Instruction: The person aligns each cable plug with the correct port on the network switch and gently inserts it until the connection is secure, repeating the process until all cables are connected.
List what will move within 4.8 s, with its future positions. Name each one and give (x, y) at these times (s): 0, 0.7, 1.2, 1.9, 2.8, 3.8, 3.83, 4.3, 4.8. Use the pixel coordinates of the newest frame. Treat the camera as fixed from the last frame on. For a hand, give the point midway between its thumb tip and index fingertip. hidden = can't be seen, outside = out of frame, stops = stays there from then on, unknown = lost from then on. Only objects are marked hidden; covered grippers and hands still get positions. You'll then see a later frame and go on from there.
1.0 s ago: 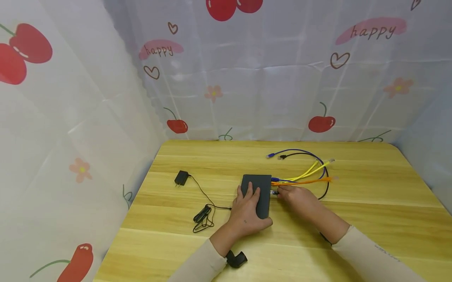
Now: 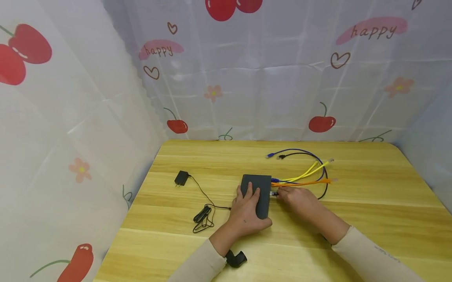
black network cable: (326, 170) (325, 170) (322, 170) (313, 170) stops
yellow network cable: (305, 174) (305, 174) (305, 174) (305, 174) (295, 178) (298, 184) stops
right hand: (280, 196) (280, 198) (276, 196) (280, 204) (284, 198) (293, 204) (293, 204) (290, 201) (290, 206)

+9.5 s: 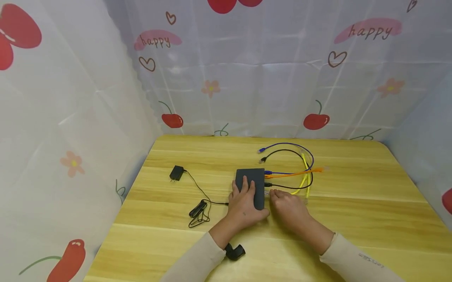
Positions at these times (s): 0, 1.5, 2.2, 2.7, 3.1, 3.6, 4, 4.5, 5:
yellow network cable: (309, 177) (309, 177) (309, 177) (317, 174) (318, 173) (320, 174) (318, 175) (315, 186) (316, 186)
right hand: (275, 195) (280, 201) (309, 201) (315, 195) (313, 201) (298, 207) (297, 209) (288, 207) (286, 207)

